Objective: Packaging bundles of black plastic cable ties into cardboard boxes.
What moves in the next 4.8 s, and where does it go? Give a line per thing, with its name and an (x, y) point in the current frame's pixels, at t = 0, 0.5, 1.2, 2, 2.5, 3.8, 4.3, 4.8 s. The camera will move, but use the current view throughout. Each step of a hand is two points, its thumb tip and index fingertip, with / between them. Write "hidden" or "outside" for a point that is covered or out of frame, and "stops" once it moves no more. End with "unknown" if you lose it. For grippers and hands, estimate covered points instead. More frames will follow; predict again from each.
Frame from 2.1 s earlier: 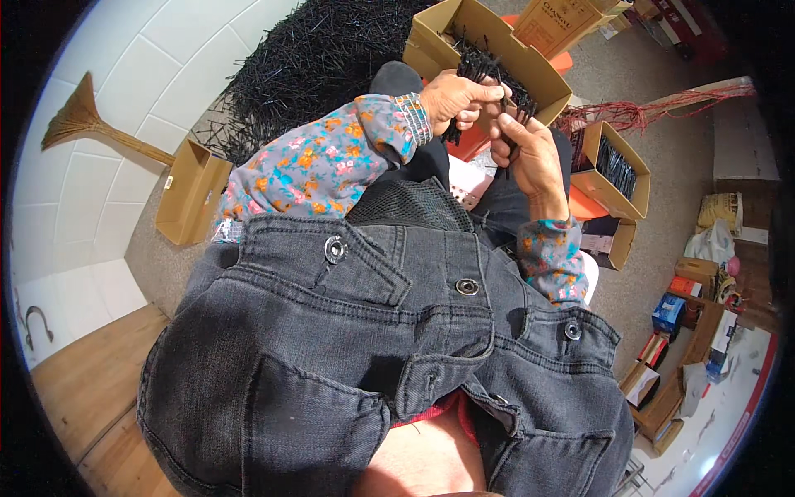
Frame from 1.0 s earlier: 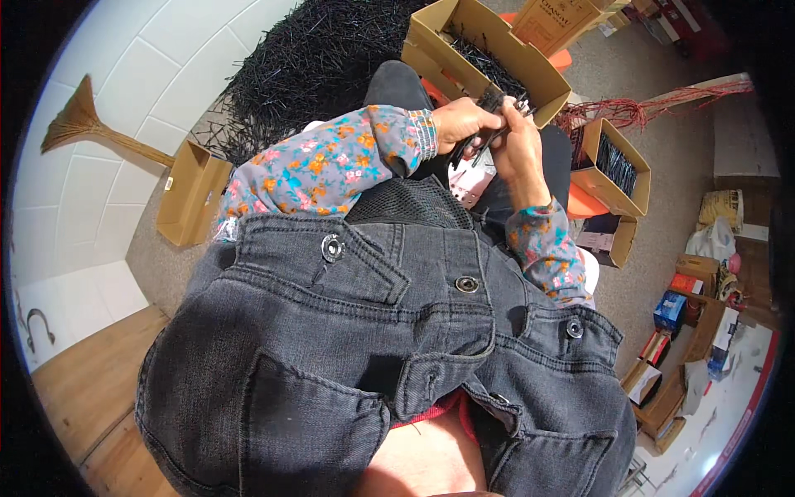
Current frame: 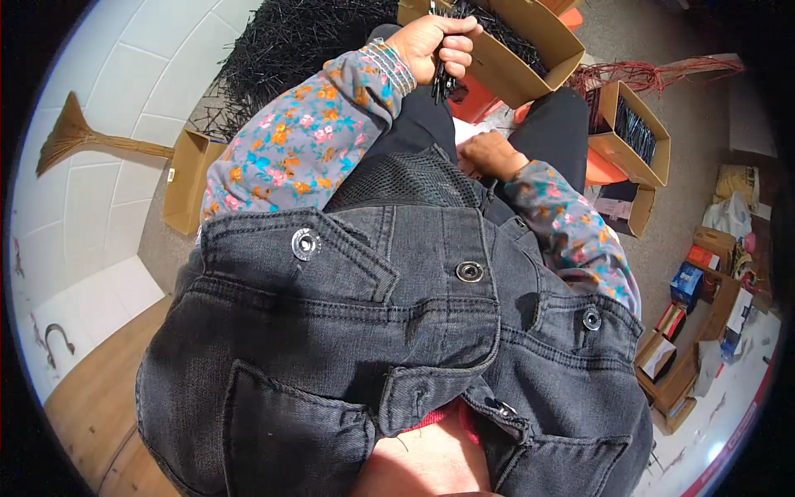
bundle of black cable ties: (445, 52) (437, 52) (435, 42) (396, 31) (394, 28) outside outside (453, 4)
small bunch of black cable ties: hidden hidden hidden hidden (513, 56) (522, 5) (504, 7) (496, 4)
left hand: (473, 22)/(476, 34) (467, 32)/(472, 43) (454, 18)/(470, 29) (400, 9)/(412, 13) (406, 7)/(417, 12) outside outside outside/(484, 1)
right hand: (471, 157)/(468, 154) (522, 84)/(519, 80) (465, 54)/(458, 55) (454, 29)/(458, 16) (512, 49)/(517, 47) (518, 2)/(510, 11) (501, 6)/(490, 14) (489, 2)/(482, 10)

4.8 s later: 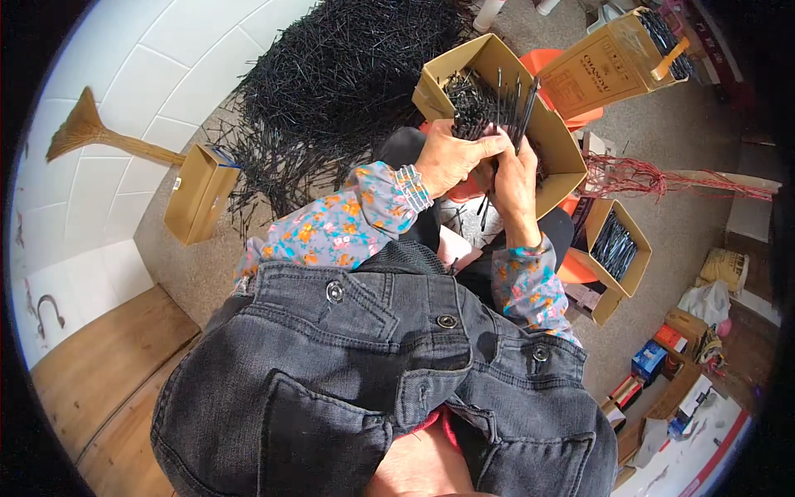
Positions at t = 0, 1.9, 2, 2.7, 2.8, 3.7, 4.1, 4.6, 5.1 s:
bundle of black cable ties: (462, 139) (415, 101) (417, 104) (422, 103) (405, 101) (427, 118) (456, 153) (460, 158) (458, 133)
small bunch of black cable ties: (509, 134) (515, 149) (512, 149) (497, 166) (509, 165) (533, 143) hidden hidden hidden
left hand: (500, 134)/(495, 140) (421, 62)/(434, 75) (426, 65)/(438, 78) (443, 71)/(450, 88) (424, 61)/(434, 76) (449, 82)/(460, 94) (474, 114)/(473, 153) (488, 146)/(492, 169) (480, 130)/(486, 143)
right hand: (502, 132)/(493, 138) (520, 145)/(505, 156) (519, 146)/(504, 157) (494, 159)/(483, 175) (499, 157)/(490, 170) (535, 134)/(519, 140) (501, 150)/(509, 137) (504, 153)/(503, 141) (565, 107)/(554, 131)

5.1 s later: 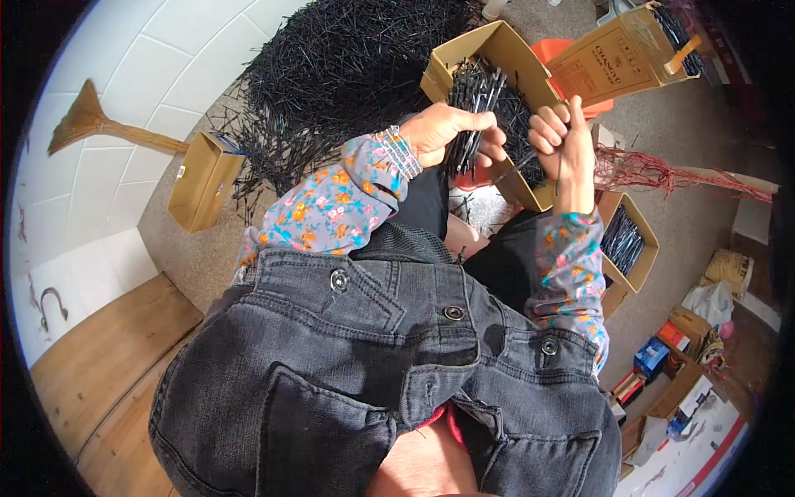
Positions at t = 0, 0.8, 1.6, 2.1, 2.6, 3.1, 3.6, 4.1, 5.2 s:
bundle of black cable ties: (470, 118) (482, 148) (472, 127) (452, 133) (636, 248) (605, 249) hidden hidden hidden
bundle of black cable ties: hidden hidden hidden hidden hidden hidden hidden (520, 108) (542, 74)
left hand: (492, 116)/(499, 129) (501, 141)/(513, 150) (484, 105)/(498, 106) (484, 135)/(493, 129) (414, 143)/(419, 123) (397, 163)/(404, 134) (392, 179)/(392, 165) (450, 168)/(451, 153) (455, 171)/(457, 162)
right hand: (578, 96)/(568, 120) (549, 90)/(513, 86) (537, 136)/(481, 128) (441, 175)/(445, 182) (625, 261)/(622, 265) (618, 257)/(620, 264) (630, 231)/(638, 235) (514, 99)/(517, 97) (530, 78)/(540, 63)

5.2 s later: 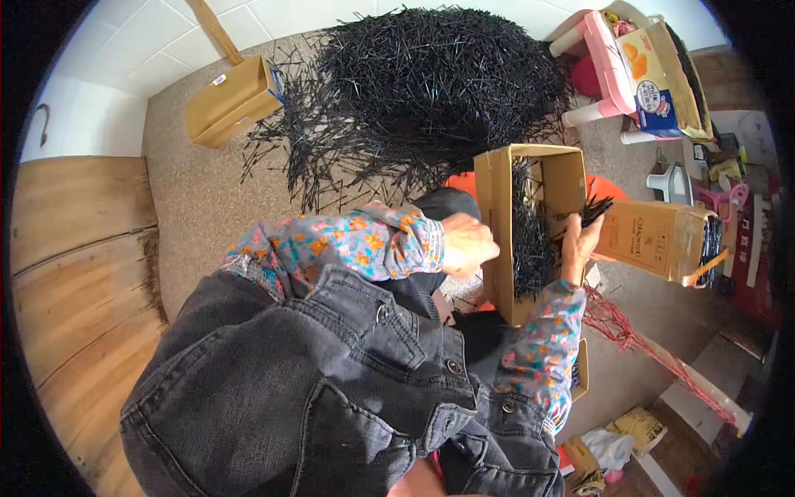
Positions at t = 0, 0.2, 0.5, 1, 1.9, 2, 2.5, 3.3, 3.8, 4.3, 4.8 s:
bundle of black cable ties: (586, 215) (605, 216) (591, 234) (514, 250) (537, 235) (537, 235) (543, 249) (541, 235) (539, 230) (536, 219) (536, 223)
left hand: (472, 258)/(477, 251) (497, 251)/(508, 232) (563, 222)/(558, 203) (522, 253)/(518, 261) (532, 256)/(535, 257) (531, 255)/(537, 255) (534, 266)/(540, 266) (538, 258)/(543, 269) (539, 248)/(546, 260) (543, 239)/(550, 244) (543, 243)/(551, 248)
right hand: (576, 213)/(591, 204) (597, 211)/(598, 207) (603, 214)/(598, 215) (562, 225)/(551, 225) (568, 275)/(552, 256) (572, 274)/(558, 256) (597, 269)/(589, 256) (599, 307)/(593, 308) (586, 318)/(585, 315) (515, 287)/(515, 274) (541, 293)/(544, 280)

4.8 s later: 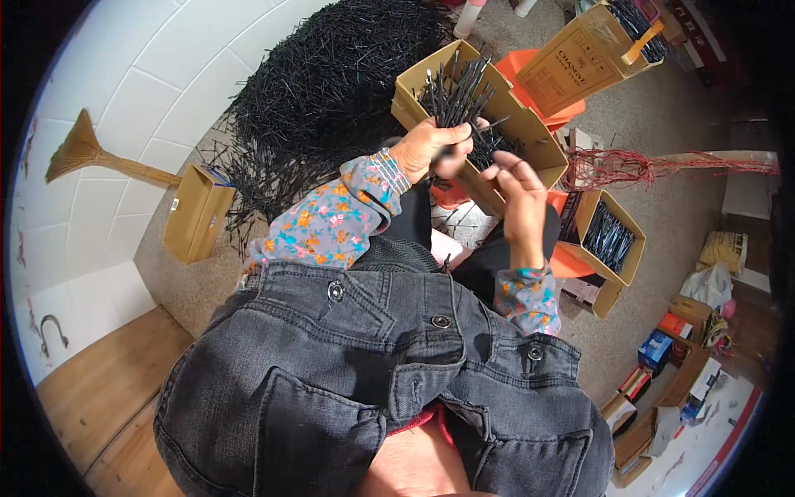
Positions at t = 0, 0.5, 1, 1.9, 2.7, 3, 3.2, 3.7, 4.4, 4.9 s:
bundle of black cable ties: (452, 117) (469, 126) (474, 135) (475, 132) (470, 134) stops
small bunch of black cable ties: hidden (559, 139) (557, 117) (552, 90) (547, 91) (544, 121) (545, 129) (552, 126) (569, 129) (523, 120)
left hand: (469, 127)/(484, 127) (475, 145)/(498, 151) (479, 156)/(499, 165) (481, 155)/(485, 158) (484, 163)/(498, 163) (481, 156)/(495, 155) (480, 149)/(488, 153) (480, 153)/(478, 157) (479, 151)/(481, 154) (480, 158)/(479, 158)
right hand: (507, 170)/(502, 157) (551, 129)/(535, 132) (565, 93)/(545, 103) (533, 67)/(534, 78) (511, 86)/(510, 86) (517, 117)/(514, 125) (516, 134)/(515, 139) (529, 118)/(525, 119) (552, 110)/(548, 114) (503, 116)/(505, 118)

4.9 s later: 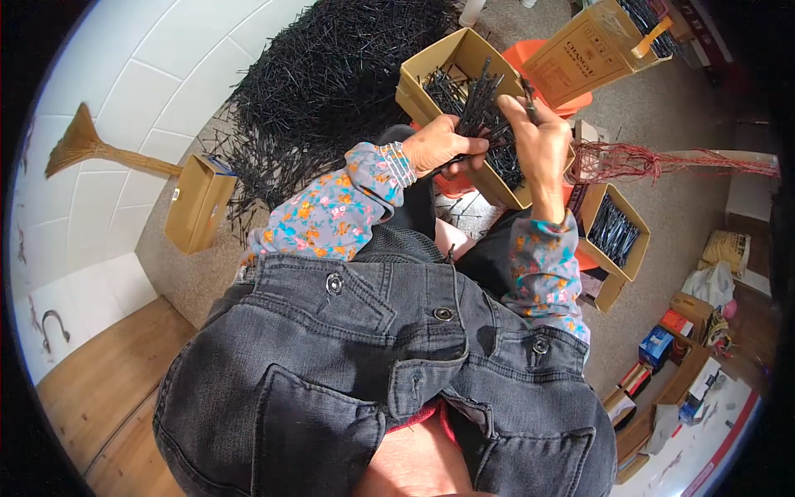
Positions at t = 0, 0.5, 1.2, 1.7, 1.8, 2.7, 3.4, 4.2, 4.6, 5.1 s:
bundle of black cable ties: (473, 118) (470, 118) (463, 119) (470, 166) (469, 164) (519, 147) (475, 145) (447, 119) stops
small bunch of black cable ties: (532, 109) (575, 136) (564, 156) (497, 121) (496, 121) hidden hidden (511, 163) (536, 156) (489, 182)
left hand: (487, 147)/(486, 147) (488, 140)/(496, 143) (481, 136)/(495, 148) (481, 169)/(487, 184) (482, 165)/(489, 185) (476, 120)/(477, 119) (478, 102)/(487, 110) (438, 87)/(446, 78) (431, 78)/(441, 68) (431, 78)/(440, 69)
right hand: (511, 104)/(512, 107) (564, 110)/(558, 118) (539, 140)/(554, 120) (503, 154)/(475, 112) (498, 147)/(477, 117) (511, 149)/(510, 164) (489, 152)/(495, 170) (501, 139)/(505, 166) (517, 142)/(516, 168) (450, 178)/(454, 179)

